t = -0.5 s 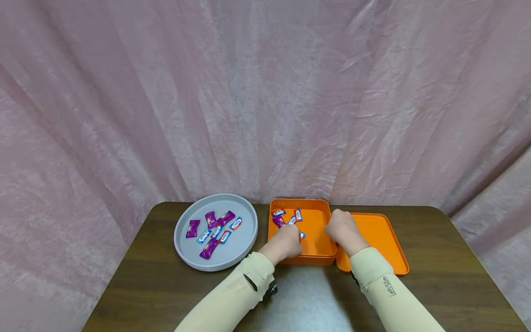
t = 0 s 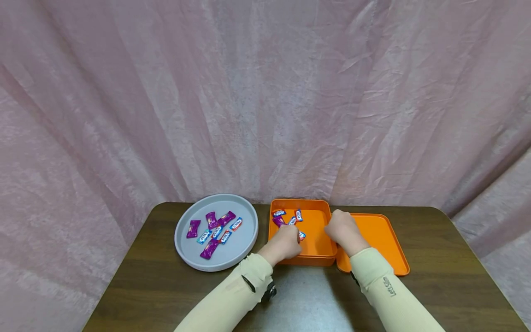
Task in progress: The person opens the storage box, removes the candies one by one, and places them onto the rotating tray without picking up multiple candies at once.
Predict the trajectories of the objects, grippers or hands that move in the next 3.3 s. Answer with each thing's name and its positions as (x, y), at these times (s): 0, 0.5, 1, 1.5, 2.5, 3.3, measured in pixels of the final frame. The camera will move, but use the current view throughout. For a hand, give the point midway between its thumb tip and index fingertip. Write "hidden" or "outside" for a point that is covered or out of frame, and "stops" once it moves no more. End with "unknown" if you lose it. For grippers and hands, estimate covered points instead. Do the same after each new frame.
small blue and white wrapped candy: hidden (295, 235) (282, 220) (260, 204) (248, 217) hidden
left hand: (295, 247) (294, 238) (283, 222) (260, 204) (244, 218) unknown

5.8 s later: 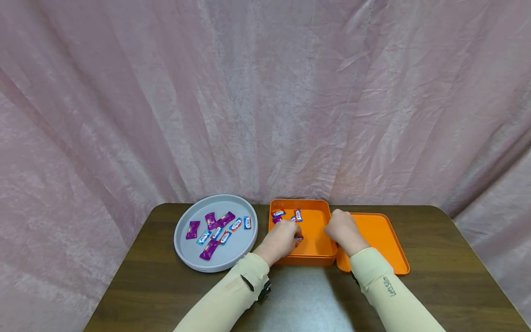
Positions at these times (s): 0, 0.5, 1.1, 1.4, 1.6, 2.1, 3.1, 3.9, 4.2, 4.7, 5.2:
small blue and white wrapped candy: (298, 237) (291, 227) (271, 216) (252, 214) (244, 218) (238, 224) (235, 229) (233, 234) stops
left hand: (297, 239) (292, 228) (274, 215) (255, 212) (246, 216) (238, 227) (233, 228) (268, 205) (285, 207) (290, 217) (287, 219)

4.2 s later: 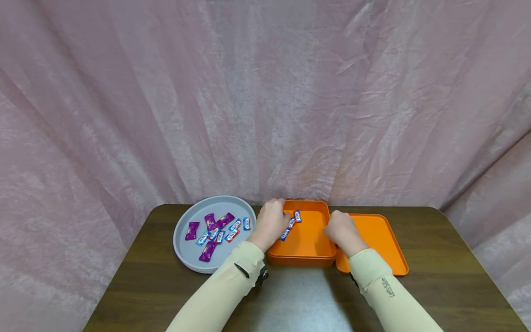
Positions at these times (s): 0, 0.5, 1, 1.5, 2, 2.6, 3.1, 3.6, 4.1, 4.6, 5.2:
small blue and white wrapped candy: hidden hidden hidden hidden hidden hidden (285, 208) (278, 204) (251, 200) (238, 205) (239, 211)
left hand: (285, 208) (289, 218) (287, 220) (288, 226) (289, 224) (292, 219) (287, 210) (280, 203) (255, 198) (237, 203) (238, 207)

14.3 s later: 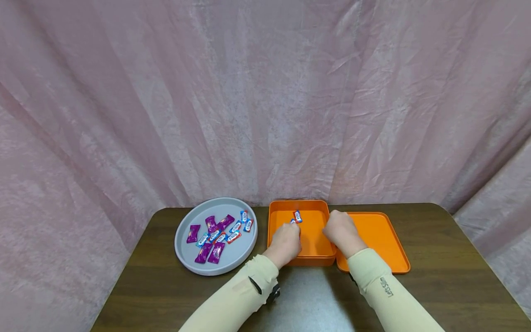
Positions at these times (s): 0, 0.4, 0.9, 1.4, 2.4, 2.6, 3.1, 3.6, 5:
small blue and white wrapped candy: hidden hidden hidden (291, 232) (232, 214) (231, 219) (233, 221) stops
left hand: (297, 241) (298, 239) (293, 239) (288, 232) (230, 212) (228, 218) (228, 220) (226, 216) (301, 223)

